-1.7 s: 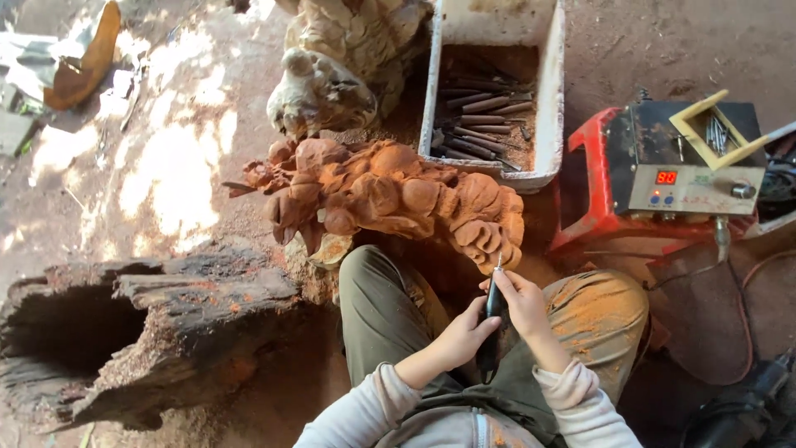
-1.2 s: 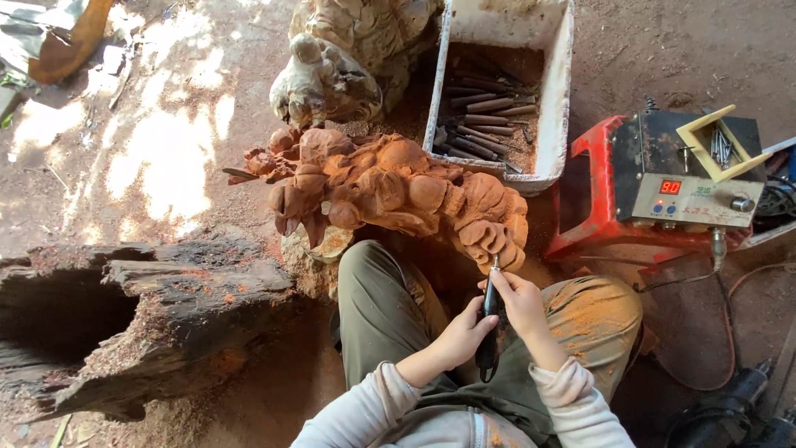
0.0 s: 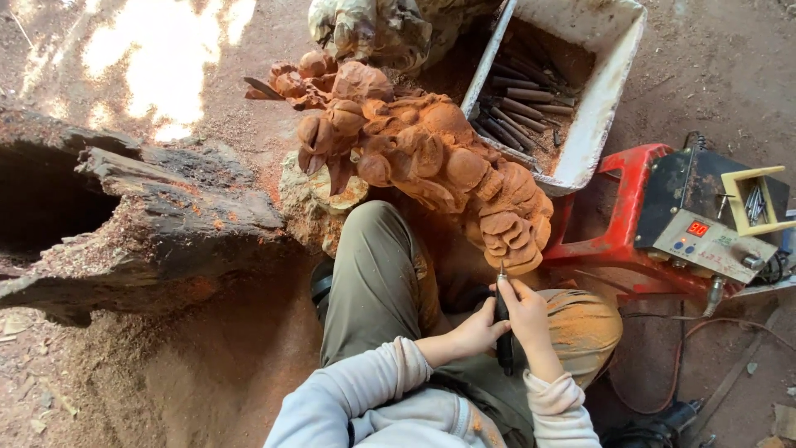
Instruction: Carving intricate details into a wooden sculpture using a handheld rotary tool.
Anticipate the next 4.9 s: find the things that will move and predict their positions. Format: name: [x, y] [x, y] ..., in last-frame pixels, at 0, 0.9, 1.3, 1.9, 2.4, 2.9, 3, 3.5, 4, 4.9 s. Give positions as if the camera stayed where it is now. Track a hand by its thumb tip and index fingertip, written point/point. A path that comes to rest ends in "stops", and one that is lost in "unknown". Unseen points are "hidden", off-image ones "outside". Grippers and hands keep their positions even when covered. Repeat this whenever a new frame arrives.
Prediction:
black handheld rotary carving tool: [502, 316] [495, 303] [486, 298] stops
left hand: [511, 321]/[504, 310] [499, 320]/[492, 300] [487, 310]/[482, 289] [486, 310]/[479, 286] [486, 304]/[479, 280] [487, 306]/[480, 284] [488, 306]/[482, 285] stops

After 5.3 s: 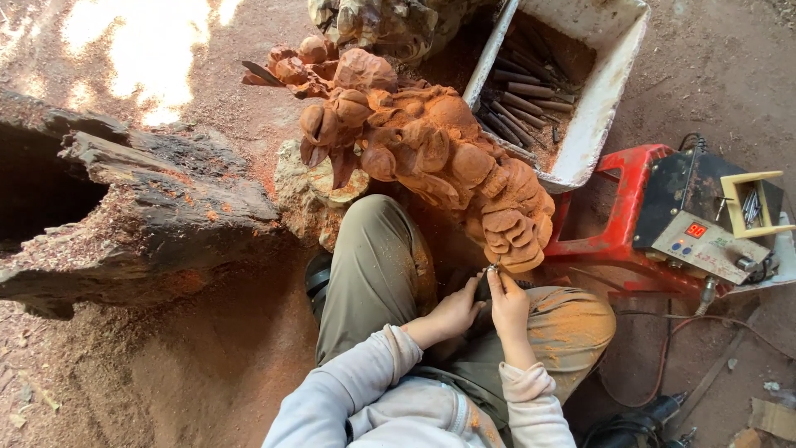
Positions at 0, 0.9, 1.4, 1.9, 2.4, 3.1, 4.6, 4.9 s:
black handheld rotary carving tool: [483, 291] [480, 291] [486, 296] [478, 296] [449, 268] [454, 267] [491, 302] [490, 302]
left hand: [482, 302]/[478, 285] [480, 301]/[477, 286] [486, 309]/[482, 289] [478, 309]/[472, 295] [453, 278]/[442, 267] [457, 275]/[448, 260] [494, 314]/[483, 302] [495, 313]/[482, 299]
right hand: [487, 272]/[488, 273] [488, 271]/[484, 274] [492, 277]/[494, 277] [480, 276]/[480, 275] [474, 257]/[465, 263] [481, 260]/[474, 270] [512, 281]/[491, 287] [510, 281]/[488, 287]

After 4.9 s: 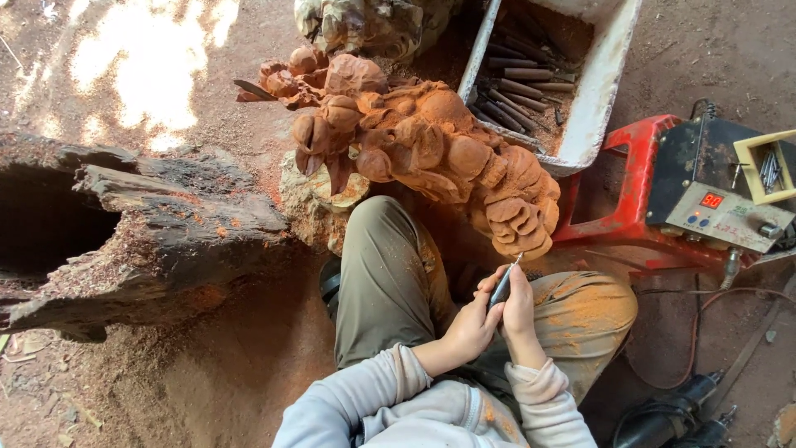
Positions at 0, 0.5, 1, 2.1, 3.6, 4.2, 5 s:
black handheld rotary carving tool: [500, 291] [497, 291] [495, 289] [488, 287] [475, 282] [478, 276] [470, 275]
left hand: [504, 303]/[492, 288] [498, 303]/[491, 293] [495, 302]/[488, 289] [492, 299]/[487, 290] [482, 295]/[477, 285] [478, 285]/[475, 270] [472, 288]/[465, 274]
right hand: [519, 268]/[498, 276] [516, 267]/[495, 276] [513, 266]/[494, 274] [509, 265]/[491, 273] [488, 259]/[473, 267] [507, 260]/[486, 263] [492, 257]/[473, 261]

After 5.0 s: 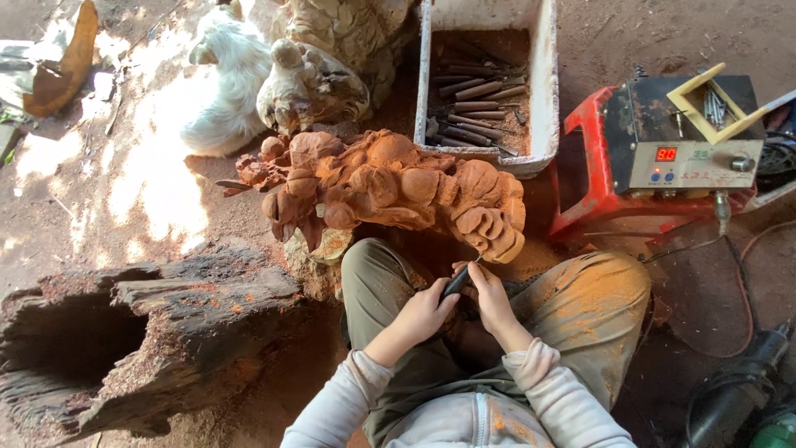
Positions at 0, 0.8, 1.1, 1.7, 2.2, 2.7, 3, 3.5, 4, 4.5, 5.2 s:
black handheld rotary carving tool: [455, 285] [516, 304] [514, 303] [511, 304] [490, 304] [491, 299] [483, 279] [475, 280] [479, 280] [481, 277] [528, 293]
left hand: [456, 297]/[451, 285] [526, 308]/[519, 297] [524, 308]/[517, 294] [519, 309]/[507, 290] [498, 300]/[497, 301] [494, 293]/[491, 286] [481, 284]/[478, 274] [472, 285]/[469, 274] [476, 284]/[473, 274] [479, 283]/[475, 272] [524, 277]/[532, 276]
right hand: [472, 262]/[456, 271] [495, 267]/[493, 274] [491, 268]/[491, 274] [490, 264]/[492, 272] [481, 270]/[482, 276] [479, 266]/[492, 264] [481, 260]/[490, 260] [472, 257]/[480, 266] [481, 259]/[490, 262] [482, 257]/[488, 259] [487, 264]/[518, 265]

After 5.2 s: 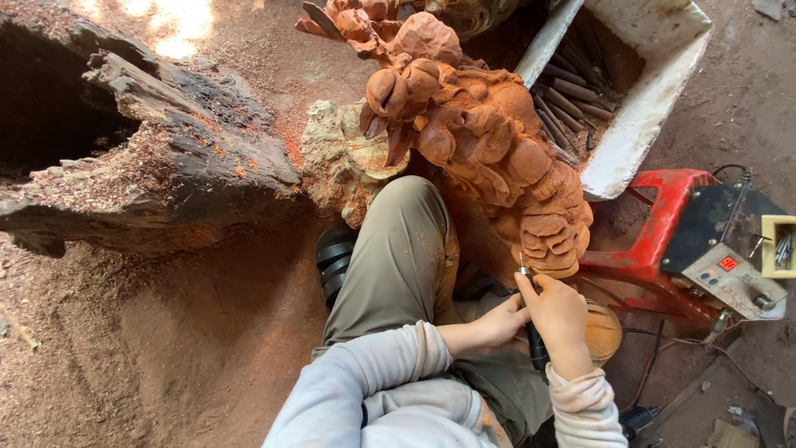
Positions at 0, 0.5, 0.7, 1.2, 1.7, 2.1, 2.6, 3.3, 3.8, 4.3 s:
black handheld rotary carving tool: [532, 319] [534, 317] [537, 317] [536, 317] [530, 315] [519, 316] [495, 290] [492, 289] [497, 290] [498, 291]
left hand: [540, 305]/[538, 305] [545, 301]/[545, 302] [544, 303]/[544, 304] [544, 301]/[543, 302] [540, 309]/[533, 308] [530, 306]/[522, 308] [508, 302]/[494, 300] [503, 299]/[492, 292] [509, 299]/[496, 295] [506, 299]/[500, 301]
right hand: [516, 276]/[532, 290] [522, 272]/[536, 291] [524, 273]/[540, 291] [523, 271]/[538, 289] [531, 276]/[539, 293] [520, 275]/[528, 293] [503, 272]/[494, 271] stops

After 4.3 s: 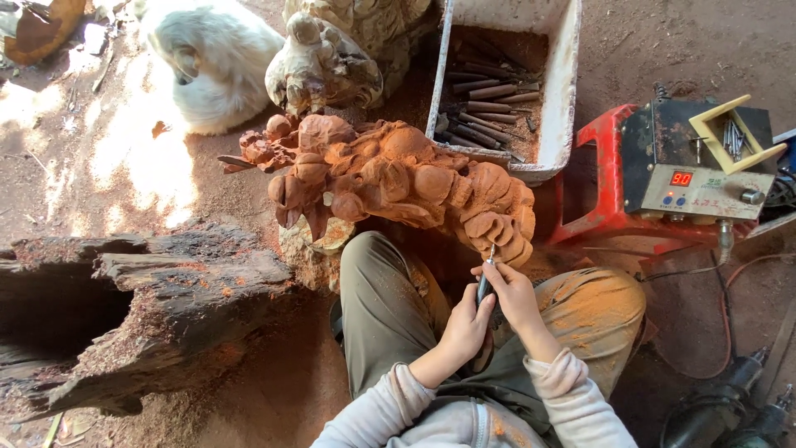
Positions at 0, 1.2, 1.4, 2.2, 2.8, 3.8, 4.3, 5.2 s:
black handheld rotary carving tool: [484, 290] [469, 285] [469, 284] [481, 268] [476, 286] [470, 286] [466, 286] [459, 277]
left hand: [488, 295]/[491, 298] [470, 288]/[476, 288] [470, 287]/[476, 284] [480, 278]/[485, 278] [477, 285]/[486, 282] [474, 277]/[482, 289] [470, 278]/[477, 289] [464, 279]/[461, 291]
right hand: [482, 266]/[474, 271] [467, 263]/[466, 277] [468, 261]/[469, 277] [495, 239]/[479, 260] [485, 254]/[472, 276] [474, 251]/[465, 275] [472, 253]/[461, 276] [471, 253]/[452, 270]

